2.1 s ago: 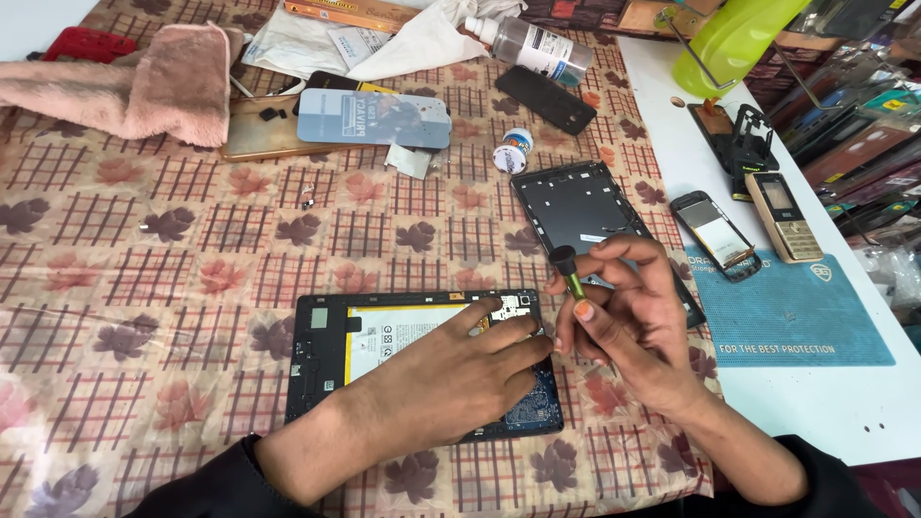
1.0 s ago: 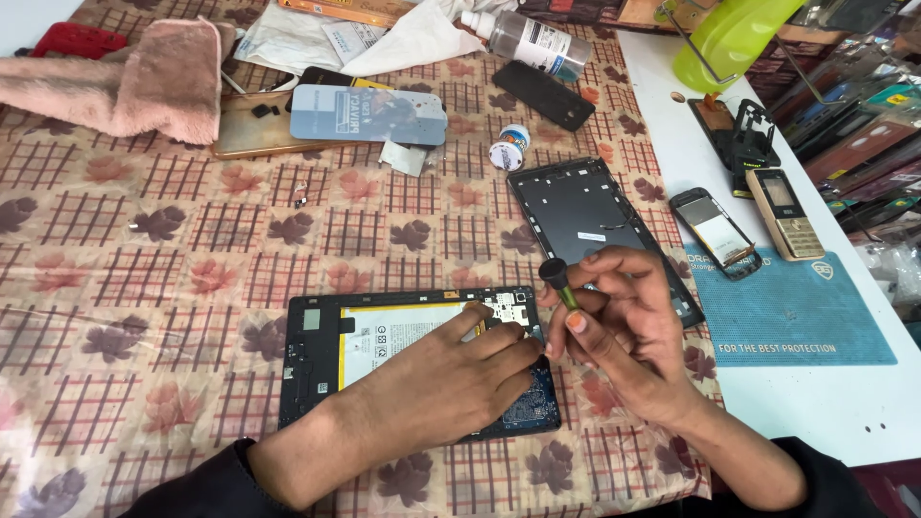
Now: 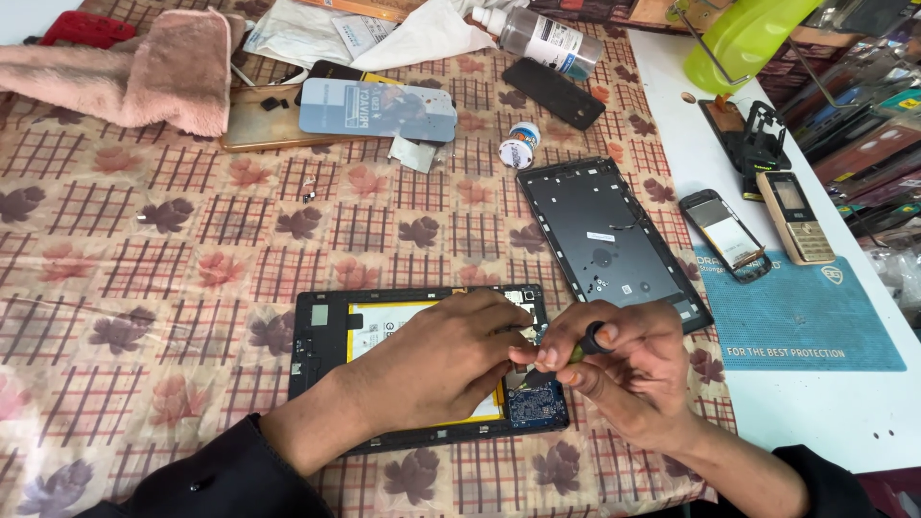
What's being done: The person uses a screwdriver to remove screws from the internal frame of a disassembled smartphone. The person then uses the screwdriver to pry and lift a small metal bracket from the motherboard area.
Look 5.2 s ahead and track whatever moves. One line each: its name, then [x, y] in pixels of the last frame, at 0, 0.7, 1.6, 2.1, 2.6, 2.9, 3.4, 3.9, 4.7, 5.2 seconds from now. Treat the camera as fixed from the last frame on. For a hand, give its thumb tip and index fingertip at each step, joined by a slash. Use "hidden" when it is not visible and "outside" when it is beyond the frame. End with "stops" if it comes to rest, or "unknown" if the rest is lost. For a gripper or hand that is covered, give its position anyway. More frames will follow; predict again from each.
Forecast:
green and black screwdriver: [567, 358] [557, 354] [592, 335] [614, 315] [611, 322] [613, 369] [612, 302] [620, 273] [581, 293] [576, 296]
opened tablet with exposed battery: [426, 366] [426, 366] [426, 366] [426, 366] [426, 366] [426, 366] [426, 366] [423, 373] [435, 391] [434, 390]
left hand: [509, 373]/[518, 358] [505, 390]/[518, 373] [508, 410]/[514, 386] [506, 408]/[504, 388] [522, 347]/[525, 324] [536, 350]/[541, 334] [496, 326]/[520, 289] [489, 325]/[508, 295] [508, 352]/[533, 269] [509, 353]/[532, 272]
right hand: [569, 376]/[602, 331] [561, 373]/[586, 325] [610, 340]/[649, 288] [627, 308]/[640, 256] [556, 341]/[551, 324] [560, 352]/[565, 339] [614, 276]/[613, 269] [628, 279]/[624, 266] [579, 298]/[565, 295] [571, 300]/[562, 291]

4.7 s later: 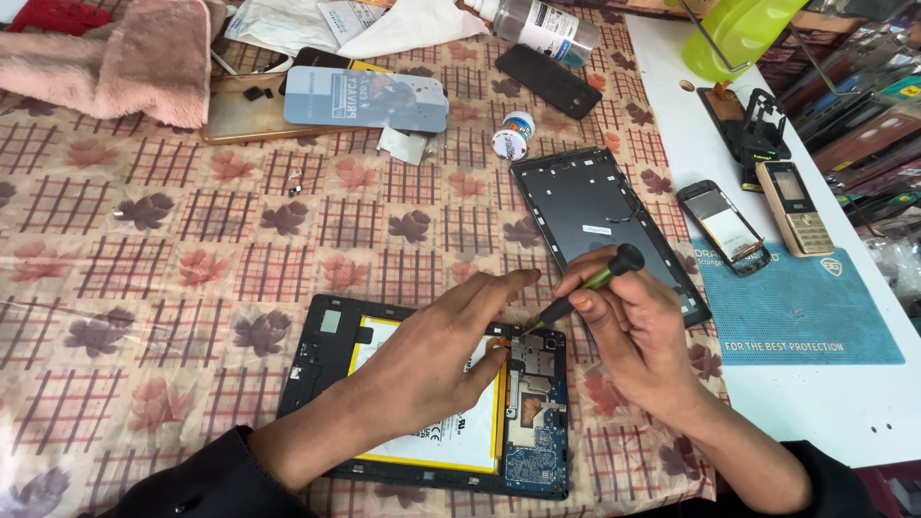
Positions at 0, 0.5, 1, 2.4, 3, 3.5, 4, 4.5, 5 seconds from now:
green and black screwdriver: [578, 292] [573, 295] [572, 297] [560, 297] [564, 280] [574, 277] [572, 279] [571, 279] [564, 278]
left hand: [503, 353]/[530, 269] [505, 354]/[529, 271] [505, 355]/[527, 273] [484, 507]/[527, 282] [519, 487]/[520, 254] [489, 330]/[512, 274] [489, 333]/[506, 306] stops
right hand: [576, 297]/[562, 294] [568, 300]/[559, 290] [566, 303]/[563, 291] [558, 317]/[602, 260] [563, 299]/[611, 246] [579, 291]/[629, 244] [578, 292]/[625, 246] [577, 292]/[625, 245] [570, 294]/[616, 244]

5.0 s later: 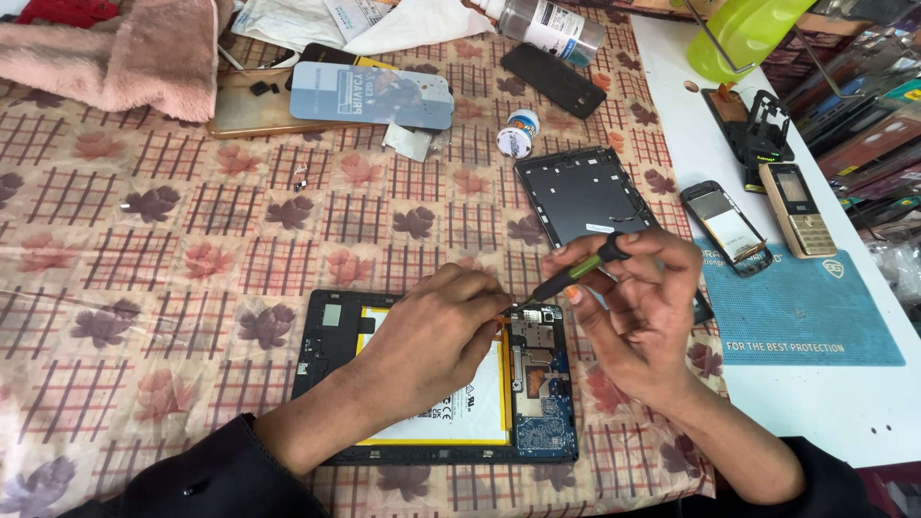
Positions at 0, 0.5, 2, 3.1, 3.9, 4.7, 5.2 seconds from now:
green and black screwdriver: [567, 275] [560, 250] [565, 273] [589, 258] [615, 296] [616, 231] [629, 223]
left hand: [492, 331]/[506, 305] [494, 331]/[506, 303] [500, 326]/[506, 316] [506, 304]/[504, 296] [548, 294]/[554, 296] [560, 320]/[585, 269] [498, 454]/[537, 255]
right hand: [573, 291]/[619, 241] [556, 262]/[600, 193] [572, 283]/[601, 238] [595, 265]/[636, 215] [567, 298]/[568, 283] [608, 250]/[609, 239] [630, 243]/[627, 223]

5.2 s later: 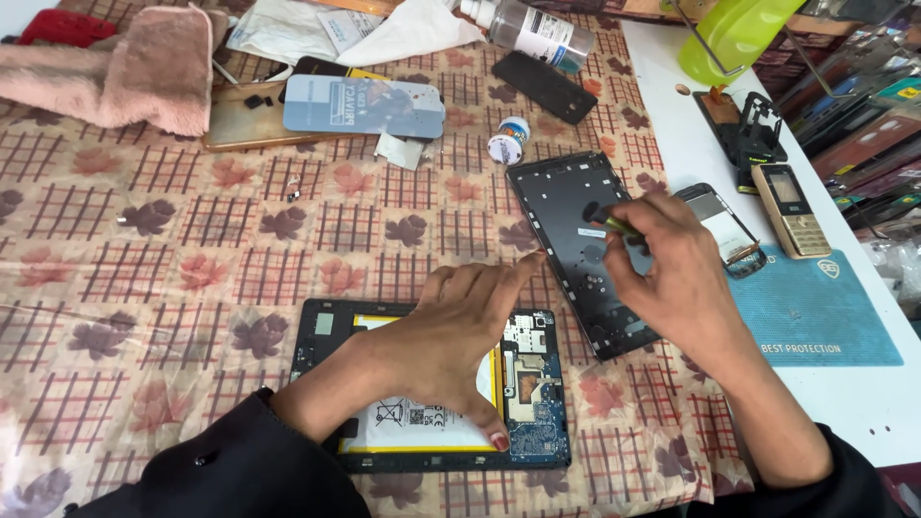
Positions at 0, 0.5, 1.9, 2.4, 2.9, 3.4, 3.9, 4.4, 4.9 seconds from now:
green and black screwdriver: [617, 226] [573, 275] [561, 287] [560, 294] [561, 289] [564, 289] [558, 285] [592, 273] [635, 251]
left hand: [492, 456]/[527, 259] [499, 446]/[524, 253] [513, 439]/[510, 305] [508, 316]/[520, 305] [514, 322]/[512, 317] [516, 325]/[517, 314] [514, 322]/[511, 308] [510, 334]/[512, 333] [529, 308]/[527, 291]
right hand: [620, 245]/[616, 226] [563, 290]/[569, 234] [563, 306]/[584, 258] [567, 313]/[592, 271] [571, 300]/[593, 254] [560, 306]/[592, 255] [564, 307]/[590, 249] [585, 297]/[637, 228] [630, 265]/[688, 197]

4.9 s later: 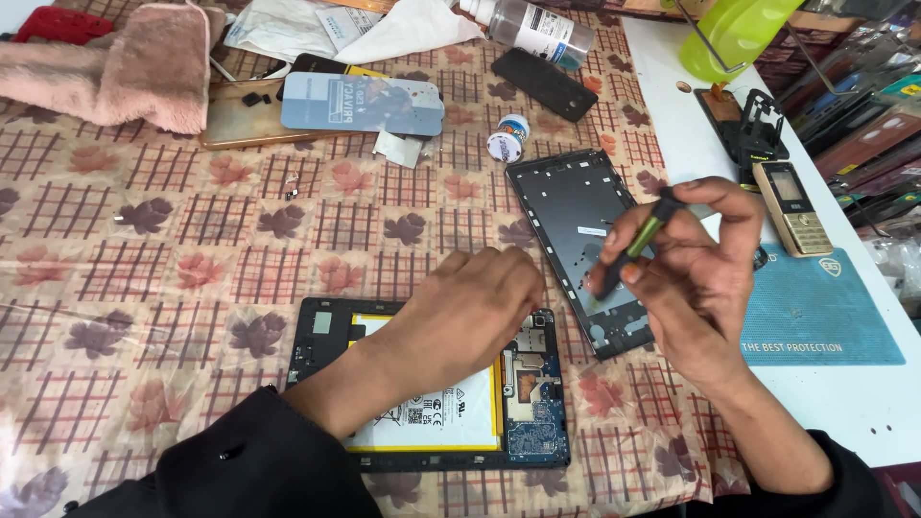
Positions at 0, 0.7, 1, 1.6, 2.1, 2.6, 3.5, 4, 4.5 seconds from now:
green and black screwdriver: [632, 249] [627, 299] [626, 237] [703, 238] [607, 303] [585, 292] [579, 288] [582, 281] [586, 284]
left hand: [526, 307]/[523, 290] [530, 287]/[562, 268] [541, 400]/[547, 280] [507, 466]/[571, 296] [505, 469]/[551, 308] [516, 421]/[519, 262] [518, 426]/[521, 268] [520, 416]/[542, 296] [521, 418]/[538, 308]
right hand: [626, 263]/[685, 194] [593, 268]/[589, 262] [631, 247]/[614, 231] [713, 232]/[681, 211] [607, 319]/[581, 294] [583, 301]/[564, 275] [582, 287]/[592, 223] [596, 283]/[620, 248] [580, 295]/[625, 247]

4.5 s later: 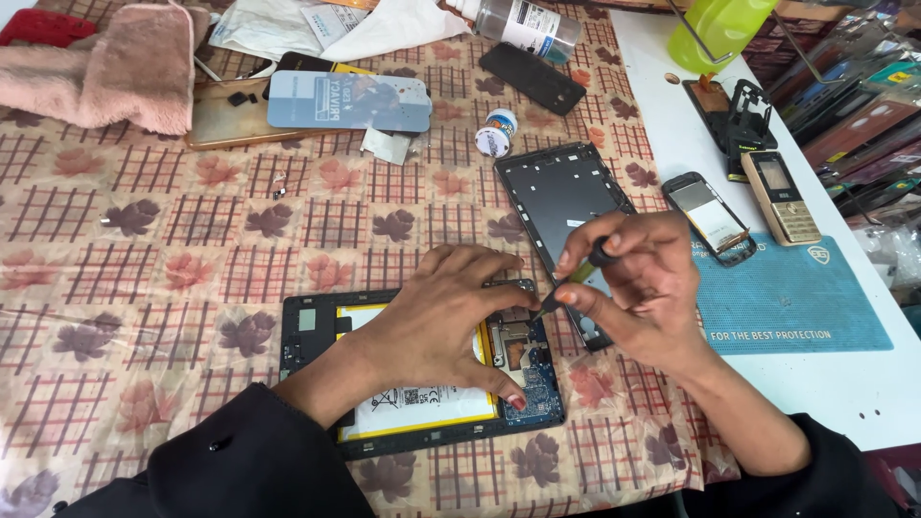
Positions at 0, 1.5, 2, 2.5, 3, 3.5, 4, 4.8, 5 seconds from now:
green and black screwdriver: [574, 279] [575, 310] [541, 318] [554, 301] [567, 283] [597, 242] [573, 295] [545, 313] [548, 316]
left hand: [512, 415]/[528, 304] [497, 302]/[501, 294] [497, 302]/[498, 293] [497, 300]/[495, 295] [496, 301]/[496, 295] [499, 300]/[500, 293] [500, 316]/[499, 295] stops
right hand: [569, 290]/[612, 241] [542, 331]/[540, 317] [567, 338]/[535, 294] [552, 335]/[537, 298] [589, 286]/[575, 260] [610, 258]/[603, 223] [580, 311]/[565, 293] [546, 321]/[538, 296] [548, 325]/[541, 297]

